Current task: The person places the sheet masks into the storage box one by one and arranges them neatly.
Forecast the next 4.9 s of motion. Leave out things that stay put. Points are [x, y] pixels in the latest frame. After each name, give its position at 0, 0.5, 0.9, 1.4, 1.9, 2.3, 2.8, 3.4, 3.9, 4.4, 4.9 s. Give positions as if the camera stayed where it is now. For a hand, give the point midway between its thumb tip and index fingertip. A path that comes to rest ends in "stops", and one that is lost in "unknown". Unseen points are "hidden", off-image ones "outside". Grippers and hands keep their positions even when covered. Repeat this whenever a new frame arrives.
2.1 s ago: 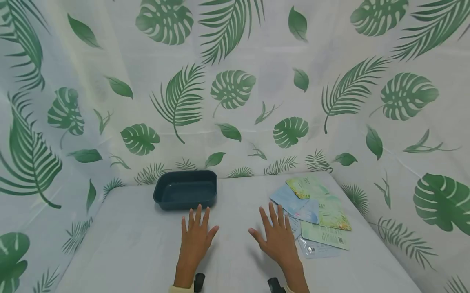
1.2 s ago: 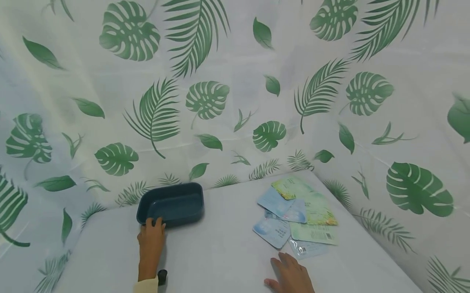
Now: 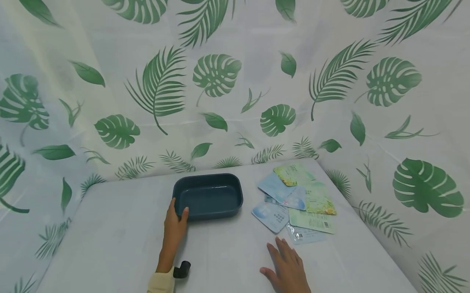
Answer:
dark teal storage box: [208, 196] [220, 197] stops
blue sheet mask with pink flowers: [272, 216] [272, 216] [269, 214] [269, 213] [270, 229] [272, 230] [277, 236] [274, 236] [271, 239] [274, 225] [272, 224]
left hand: [190, 202] [200, 203] stops
right hand: [270, 256] [274, 252] [283, 227] [281, 230] [291, 249] [298, 238] [308, 231] [301, 229] [294, 237] [301, 219] [295, 225]

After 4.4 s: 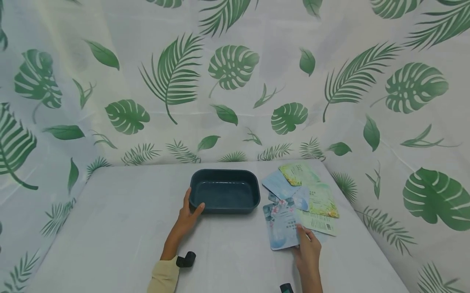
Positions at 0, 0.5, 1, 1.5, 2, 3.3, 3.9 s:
blue sheet mask with pink flowers: [282, 224] [280, 222] [286, 221] [260, 199] [238, 193] [225, 194] [217, 195]
right hand: [306, 220] [300, 225] [314, 218] [278, 199] [260, 192] [250, 187] [244, 192]

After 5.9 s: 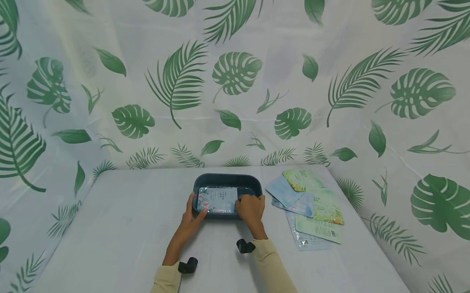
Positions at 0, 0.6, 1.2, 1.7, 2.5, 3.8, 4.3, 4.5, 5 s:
right hand: [247, 203] [246, 201] [247, 201] [246, 196] [273, 197] [323, 239] [324, 239] [325, 238] [328, 239]

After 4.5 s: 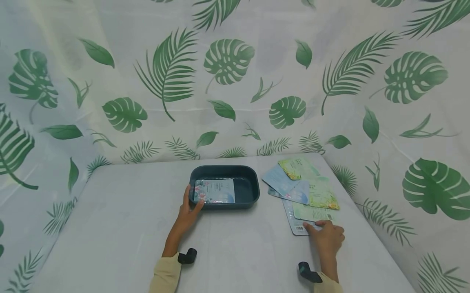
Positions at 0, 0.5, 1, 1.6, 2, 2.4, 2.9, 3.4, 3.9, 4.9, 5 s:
pale blue sheet mask with printed text: [301, 222] [301, 222] [293, 234] [292, 231] [292, 235] [295, 231] [299, 228] [301, 226] stops
right hand: [320, 225] [323, 226] [314, 228] [312, 234] [317, 232] [320, 229] [325, 228] [327, 225] stops

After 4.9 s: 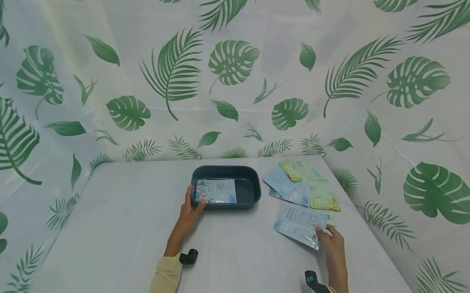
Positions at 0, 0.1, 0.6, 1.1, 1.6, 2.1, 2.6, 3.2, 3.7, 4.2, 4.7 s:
pale blue sheet mask with printed text: [301, 225] [301, 225] [301, 225] [298, 220] [290, 205] [260, 190] [235, 184] [220, 190] stops
right hand: [327, 225] [327, 224] [328, 224] [326, 220] [316, 204] [284, 187] [254, 177] [246, 181] [246, 184] [244, 188] [244, 191]

